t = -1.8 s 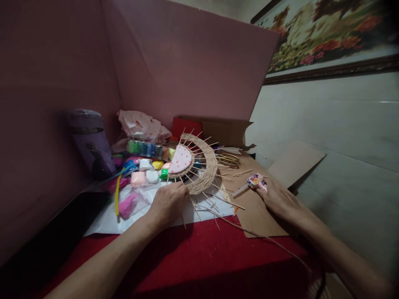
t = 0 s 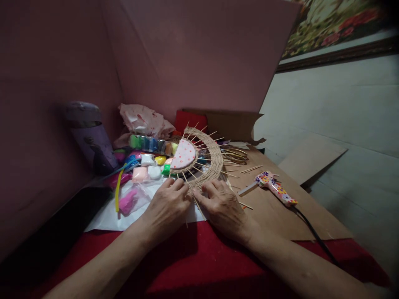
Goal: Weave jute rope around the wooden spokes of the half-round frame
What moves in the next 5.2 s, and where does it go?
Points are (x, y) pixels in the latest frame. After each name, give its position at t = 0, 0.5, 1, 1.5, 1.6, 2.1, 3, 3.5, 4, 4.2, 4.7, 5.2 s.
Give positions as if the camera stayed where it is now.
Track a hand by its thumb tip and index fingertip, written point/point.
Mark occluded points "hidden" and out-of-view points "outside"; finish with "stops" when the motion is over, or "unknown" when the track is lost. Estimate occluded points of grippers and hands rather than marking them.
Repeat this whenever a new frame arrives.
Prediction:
half-round woven frame with wooden spokes: (198, 159) (197, 162) (197, 162) (197, 164) (196, 164) (196, 165) stops
floral-patterned hot glue gun: (274, 187) (274, 187) (274, 187) (274, 187) (274, 187) (274, 187) (274, 187) (274, 187) (274, 187) (274, 188) (272, 185) (253, 196)
left hand: (191, 202)/(188, 203) (164, 180)/(169, 166) (168, 181)/(165, 169) (174, 189)/(171, 177) (175, 188)/(171, 177) (180, 192)/(175, 181) (184, 189)/(180, 187) (174, 194)/(170, 196) (172, 208)/(170, 210) (170, 209)/(169, 212) (169, 212)/(171, 216) (168, 208)/(169, 209)
right hand: (200, 200)/(192, 191) (201, 200)/(193, 190) (198, 204)/(186, 194) (197, 206)/(183, 199) (197, 207)/(183, 199) (197, 206)/(184, 200) (198, 207)/(186, 201) (213, 197)/(200, 185) (269, 182)/(272, 177) (274, 190)/(279, 186) (270, 184)/(270, 180) unknown

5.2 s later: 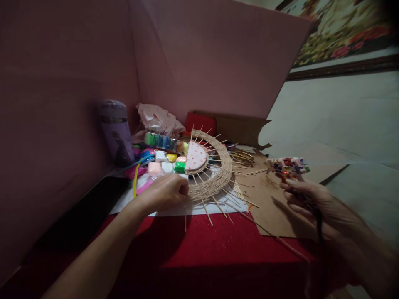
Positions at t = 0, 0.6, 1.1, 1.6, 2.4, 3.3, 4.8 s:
floral-patterned hot glue gun: (263, 191) (223, 205) (217, 204) (210, 203) stops
left hand: (183, 198)/(184, 200) (184, 197)/(182, 200) (183, 196)/(181, 201) (185, 194)/(187, 194) (186, 195)/(187, 192) (183, 193)/(185, 195) (183, 193)/(184, 195)

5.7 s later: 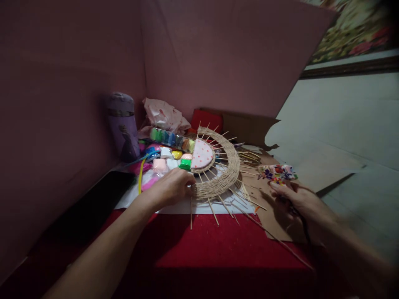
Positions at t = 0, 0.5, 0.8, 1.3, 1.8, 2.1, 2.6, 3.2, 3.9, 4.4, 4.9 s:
floral-patterned hot glue gun: (281, 177) (291, 186) (282, 188) (287, 192) stops
left hand: (188, 191)/(191, 192) (188, 190)/(190, 191) (189, 190)/(192, 191) (189, 187)/(192, 191) (187, 188)/(191, 192) (187, 187)/(192, 191) (185, 187)/(193, 190) (184, 188)/(192, 191) (187, 187)/(192, 191) (187, 176)/(187, 179) (199, 180)/(193, 173)
right hand: (271, 183)/(275, 195) (283, 188)/(289, 183) (279, 188)/(281, 185) (202, 199)/(201, 199) (199, 194)/(199, 198) (198, 195)/(199, 199) (199, 200)/(196, 199) (198, 205)/(195, 205) (202, 200)/(194, 196) (230, 168)/(232, 171) (254, 159)/(250, 168)

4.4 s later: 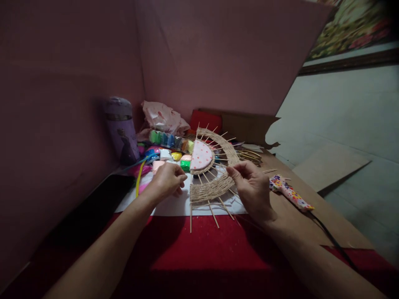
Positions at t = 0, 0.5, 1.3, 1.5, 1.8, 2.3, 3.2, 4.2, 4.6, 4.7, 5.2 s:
left hand: (186, 177)/(187, 181) (199, 181)/(192, 174) (198, 179)/(192, 171) (198, 179)/(191, 170) (197, 179)/(192, 170) (197, 179)/(192, 170) (195, 180)/(191, 169) (196, 180)/(191, 169) (196, 179)/(190, 170) (195, 177)/(189, 170) (188, 165)/(182, 170)
right hand: (229, 168)/(231, 172) (253, 158)/(250, 167) (234, 170)/(235, 178) (235, 181)/(230, 178) (232, 185)/(227, 183) (234, 185)/(229, 186) (232, 183)/(227, 187) (246, 166)/(242, 165) stops

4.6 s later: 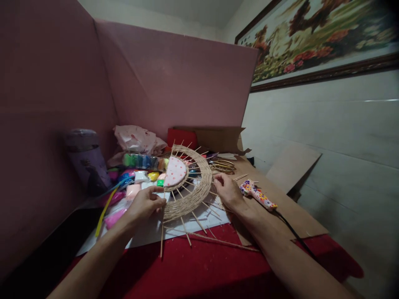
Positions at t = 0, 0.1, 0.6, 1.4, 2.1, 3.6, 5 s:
strand of jute rope: (223, 243) (223, 243) (223, 243) (223, 243) (223, 243) hidden (186, 214)
left hand: (169, 200)/(165, 191) (169, 198)/(165, 191) (160, 187)/(155, 194) (154, 190)/(154, 186) (157, 193)/(158, 191) (175, 202)/(170, 200) (183, 215)/(181, 210)
right hand: (216, 180)/(213, 179) (216, 180)/(213, 179) (217, 179)/(214, 179) (216, 179)/(214, 179) (215, 181)/(213, 181) (178, 245)/(183, 242) (189, 214)/(192, 218)

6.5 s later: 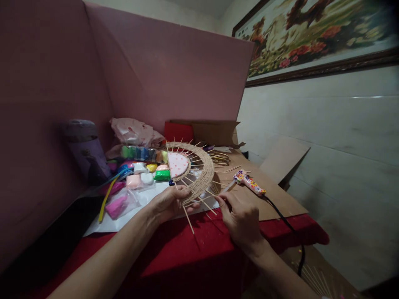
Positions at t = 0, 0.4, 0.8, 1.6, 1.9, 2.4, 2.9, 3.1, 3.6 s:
strand of jute rope: (211, 197) (208, 195) (207, 194) (211, 195) (212, 195) (212, 203) (214, 198) (214, 198) (212, 187)
right hand: (218, 199)/(218, 200) (216, 195)/(217, 195) (215, 193)/(216, 194) (219, 193)/(220, 197) (220, 193)/(220, 198) (221, 209)/(221, 209) (226, 200)/(224, 204) (226, 197)/(222, 202) (218, 181)/(221, 185)

